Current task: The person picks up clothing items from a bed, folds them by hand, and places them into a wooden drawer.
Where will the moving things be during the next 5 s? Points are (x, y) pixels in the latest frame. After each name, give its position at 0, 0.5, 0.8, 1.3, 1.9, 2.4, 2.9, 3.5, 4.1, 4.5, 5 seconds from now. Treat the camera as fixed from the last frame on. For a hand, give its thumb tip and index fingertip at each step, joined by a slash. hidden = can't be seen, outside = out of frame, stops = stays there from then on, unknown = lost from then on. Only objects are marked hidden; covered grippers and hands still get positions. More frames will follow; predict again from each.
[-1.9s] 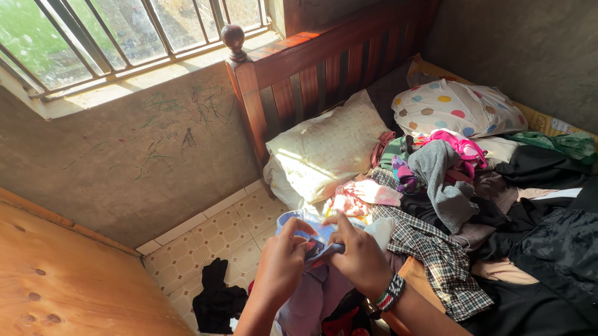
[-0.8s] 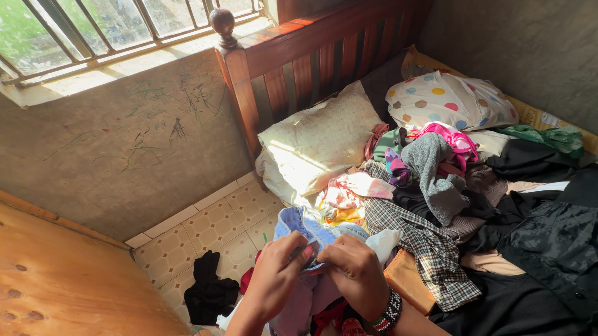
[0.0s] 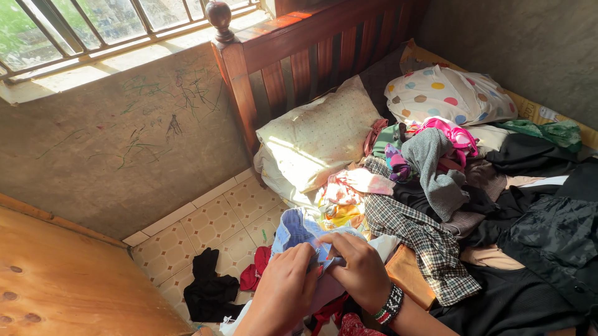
light blue denim shorts: (316, 266) (312, 268) (307, 274) (307, 274) (315, 278) (319, 278) (316, 278) (307, 258) (315, 265) (304, 266) (287, 255)
left hand: (318, 273)/(312, 258) (313, 282)/(305, 273) (304, 281)/(303, 272) (304, 276)/(301, 270) (305, 270)/(304, 265) (311, 272)/(313, 262) (313, 261)/(308, 257) (259, 246)/(247, 243) (301, 267)/(298, 223) (288, 267)/(271, 258) (239, 239)/(254, 228)
right hand: (330, 265)/(324, 245) (324, 272)/(321, 265) (319, 274)/(320, 268) (318, 274)/(320, 266) (317, 267)/(318, 261) (324, 267)/(316, 260) (330, 260)/(327, 255) (363, 242)/(355, 239) (340, 257)/(335, 253) (350, 254)/(341, 251) (323, 271)/(318, 264)

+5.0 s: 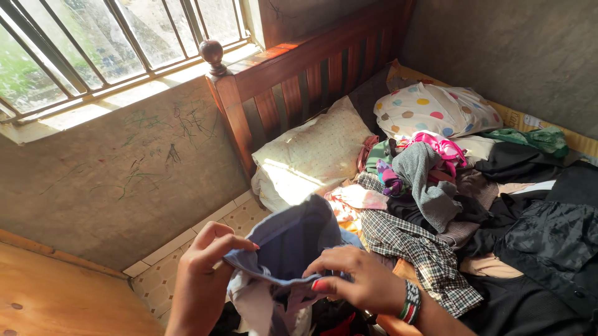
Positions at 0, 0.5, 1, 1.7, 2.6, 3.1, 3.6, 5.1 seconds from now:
light blue denim shorts: (285, 271) (295, 282) (273, 288) (291, 254) (299, 245) (304, 264) (315, 263) (253, 247)
left hand: (237, 258)/(251, 247) (220, 273)/(239, 256) (182, 268)/(197, 256) (198, 251)/(192, 246) (220, 235)/(210, 224) (243, 239)/(218, 218) (256, 258)/(256, 247) (165, 238)/(152, 240)
right hand: (321, 284)/(316, 278) (353, 243)/(346, 240) (363, 251)/(353, 245) (397, 200)/(382, 163) (358, 202)/(346, 164) (275, 237)/(270, 223) (275, 225)/(267, 216) (339, 191)/(329, 173)

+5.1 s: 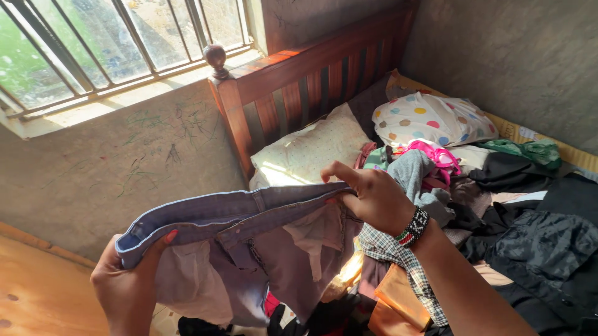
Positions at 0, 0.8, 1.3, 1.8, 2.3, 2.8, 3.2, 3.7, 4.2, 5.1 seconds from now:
light blue denim shorts: (252, 247) (252, 248) (266, 239) (251, 240) (228, 241) (217, 227) (219, 235) (186, 234) (218, 242) (240, 260)
left hand: (167, 235)/(154, 236) (172, 234)/(167, 232) (262, 232)/(247, 200) (222, 259)/(201, 202) (186, 236)/(168, 196) (153, 215)/(145, 203) (166, 217)/(158, 204) (97, 224)/(84, 210) (134, 222)/(144, 208) (169, 234)/(132, 228)
right hand: (339, 196)/(329, 178) (315, 209)/(306, 181) (256, 225)/(248, 193) (268, 208)/(281, 146) (269, 213)/(260, 192) (304, 170)/(318, 167) (291, 234)/(278, 248) (302, 231)/(297, 239) (258, 231)/(252, 215) (270, 233)/(262, 220)

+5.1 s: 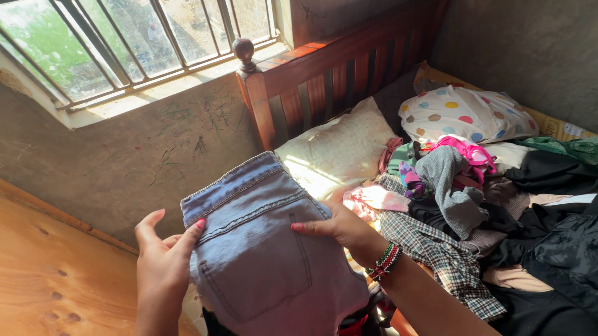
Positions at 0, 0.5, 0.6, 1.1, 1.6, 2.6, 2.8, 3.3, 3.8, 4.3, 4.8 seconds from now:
light blue denim shorts: (266, 252) (293, 264) (299, 264) (290, 276) (274, 265) (279, 239) (278, 239) (281, 278) (309, 263) (313, 249) (313, 263)
left hand: (199, 224)/(165, 216) (297, 283)/(264, 205) (298, 285)/(278, 221) (282, 261)/(273, 245) (210, 261)/(227, 243) (236, 241)/(237, 230) (235, 238)/(237, 226) (266, 260)/(263, 225) (249, 250)/(262, 240) (306, 275)/(253, 217) (290, 256)/(270, 254)
right hand: (297, 227)/(289, 214) (288, 217)/(278, 182) (288, 217)/(279, 183) (305, 267)/(290, 227) (298, 226)/(290, 216) (327, 221)/(325, 173) (333, 237)/(326, 172) (272, 265)/(243, 224) (351, 206)/(335, 199) (339, 219)/(333, 191) (343, 260)/(330, 195)

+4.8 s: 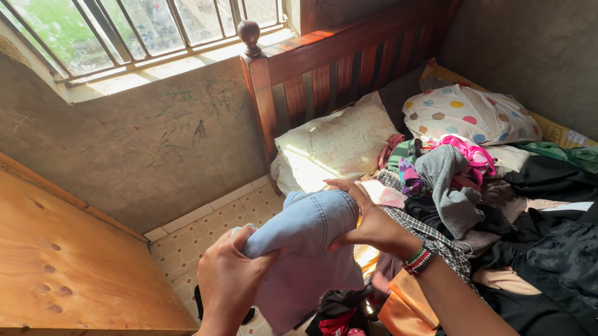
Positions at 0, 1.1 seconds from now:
light blue denim shorts: (304, 252) (286, 239)
left hand: (281, 244)/(261, 241) (247, 247)/(224, 218)
right hand: (334, 250)/(325, 186) (299, 210)/(304, 171)

